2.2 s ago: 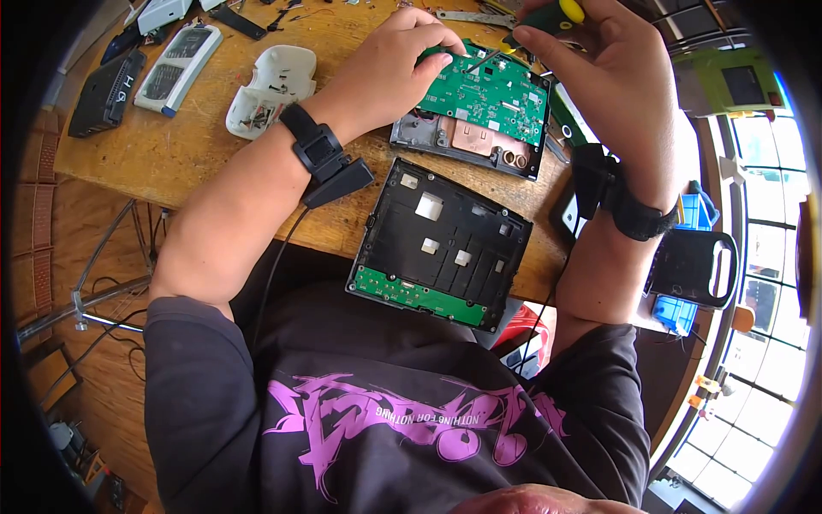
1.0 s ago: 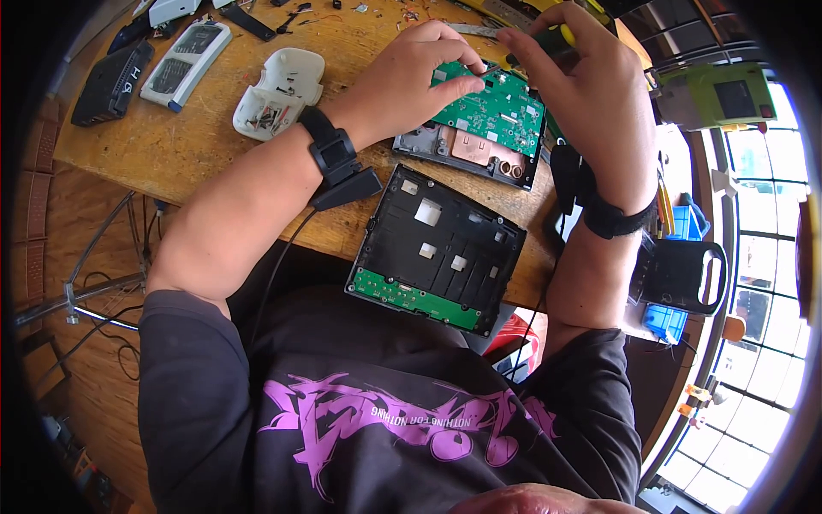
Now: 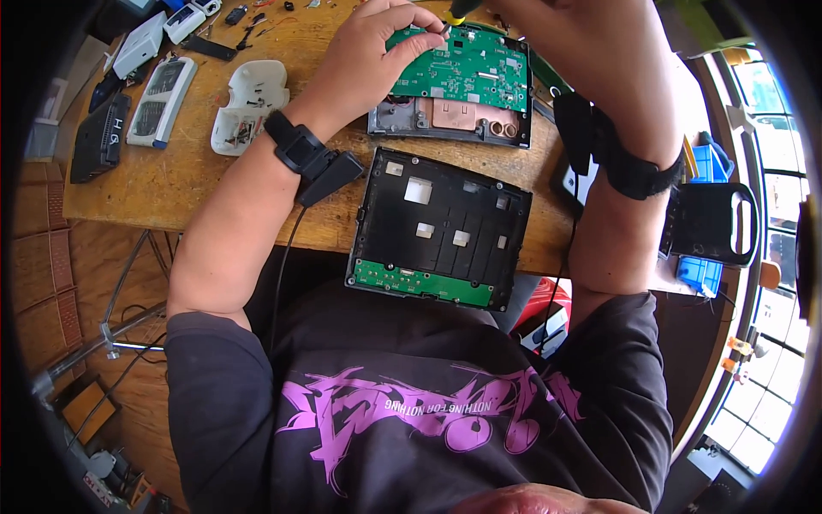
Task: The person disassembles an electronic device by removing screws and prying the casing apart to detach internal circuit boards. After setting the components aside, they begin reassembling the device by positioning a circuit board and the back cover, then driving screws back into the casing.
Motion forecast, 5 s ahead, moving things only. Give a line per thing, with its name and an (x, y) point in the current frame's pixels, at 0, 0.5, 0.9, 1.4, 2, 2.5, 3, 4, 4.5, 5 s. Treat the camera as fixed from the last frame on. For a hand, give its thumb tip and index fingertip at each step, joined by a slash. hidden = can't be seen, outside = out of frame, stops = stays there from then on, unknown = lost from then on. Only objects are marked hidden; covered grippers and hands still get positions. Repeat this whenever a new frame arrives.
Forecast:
green and yellow screwdriver: (462, 9) (457, 20) (446, 22) (452, 21) stops

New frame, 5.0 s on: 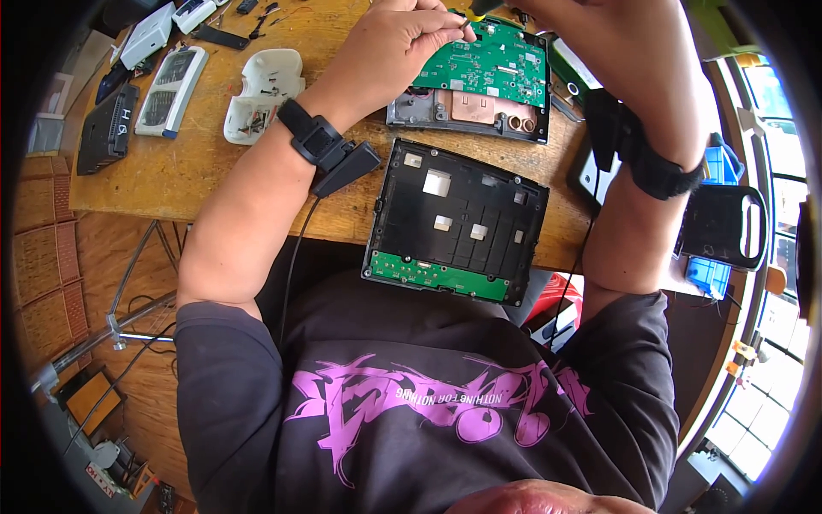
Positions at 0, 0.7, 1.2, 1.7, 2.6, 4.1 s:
green and yellow screwdriver: (479, 10) outside (356, 38) (363, 45) (563, 4) (619, 42)
left hand: (454, 35)/(458, 33) outside (151, 12)/outside outside outside unknown
right hand: outside outside (386, 38)/(387, 3) (394, 38)/(389, 2) outside (661, 40)/(662, 18)

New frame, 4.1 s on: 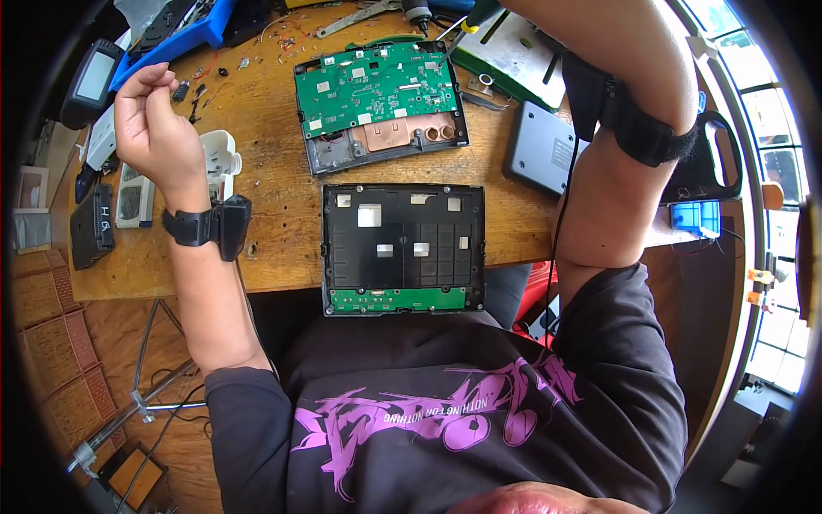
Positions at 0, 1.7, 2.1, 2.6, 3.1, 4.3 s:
green and yellow screwdriver: (475, 19) (472, 17) (470, 19) (471, 22) (468, 23) (520, 43)
right hand: outside outside outside outside outside (527, 37)/(523, 27)

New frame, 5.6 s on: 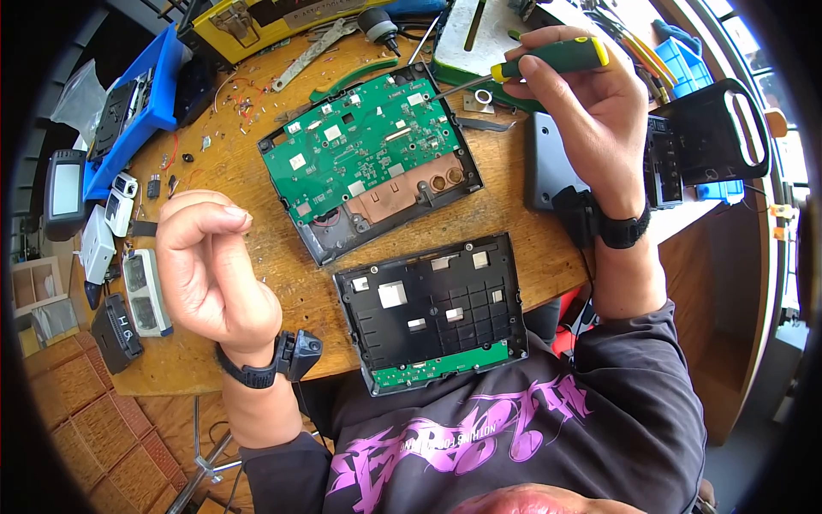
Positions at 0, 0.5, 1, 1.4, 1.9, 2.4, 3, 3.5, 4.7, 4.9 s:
green and yellow screwdriver: hidden (521, 65) (519, 64) (515, 66) (513, 71) (512, 64) (468, 31) (503, 25) (507, 13) (492, 18)

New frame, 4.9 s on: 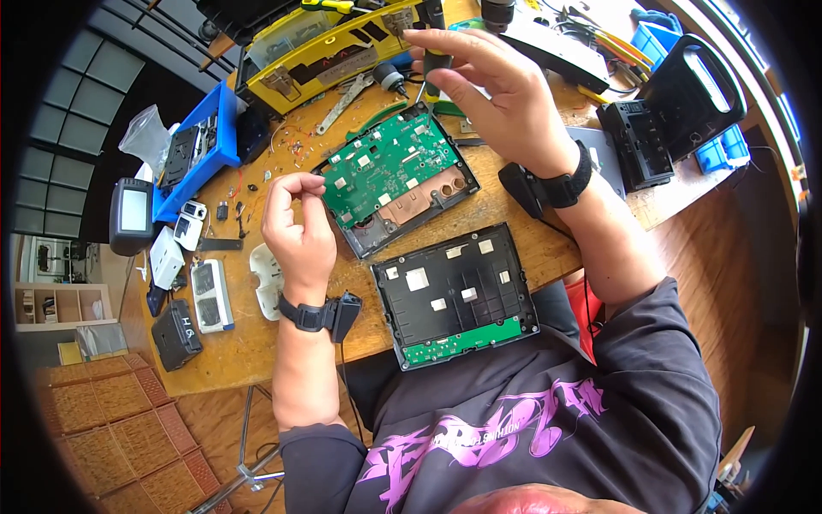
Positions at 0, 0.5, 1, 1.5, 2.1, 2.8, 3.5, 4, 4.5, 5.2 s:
green and yellow screwdriver: (433, 67) (436, 69) (437, 79) (427, 82) (440, 89) (449, 81) (448, 83) (425, 87) (443, 85) (440, 85)
left hand: (307, 190)/(316, 183) (306, 189)/(314, 181) (322, 179)/(300, 161) (331, 182)/(304, 161) (330, 185)/(307, 168) stops
right hand: (433, 78)/(414, 37) (445, 78)/(432, 17) (424, 83)/(446, 50) (439, 80)/(446, 50) (450, 68)/(451, 38) (454, 60)/(461, 21) (452, 61)/(459, 23) (427, 76)/(442, 28) (447, 73)/(459, 33) (447, 70)/(456, 38)

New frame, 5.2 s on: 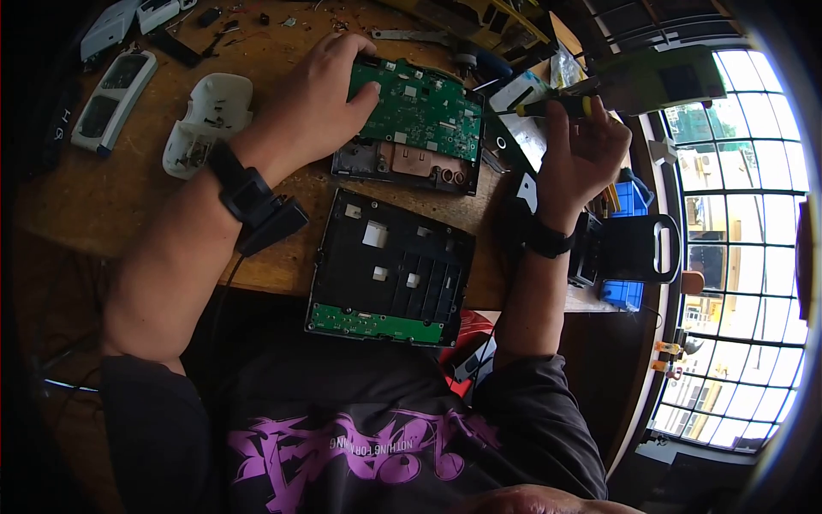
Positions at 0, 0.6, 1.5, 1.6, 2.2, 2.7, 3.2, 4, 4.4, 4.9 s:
right hand: (557, 108)/(587, 102) (555, 104)/(593, 97) (557, 104)/(593, 97) (553, 105)/(591, 101) (556, 104)/(595, 98) (570, 106)/(592, 102) (552, 104)/(593, 99) (555, 104)/(594, 98) (563, 104)/(591, 97) (580, 115)/(583, 103)

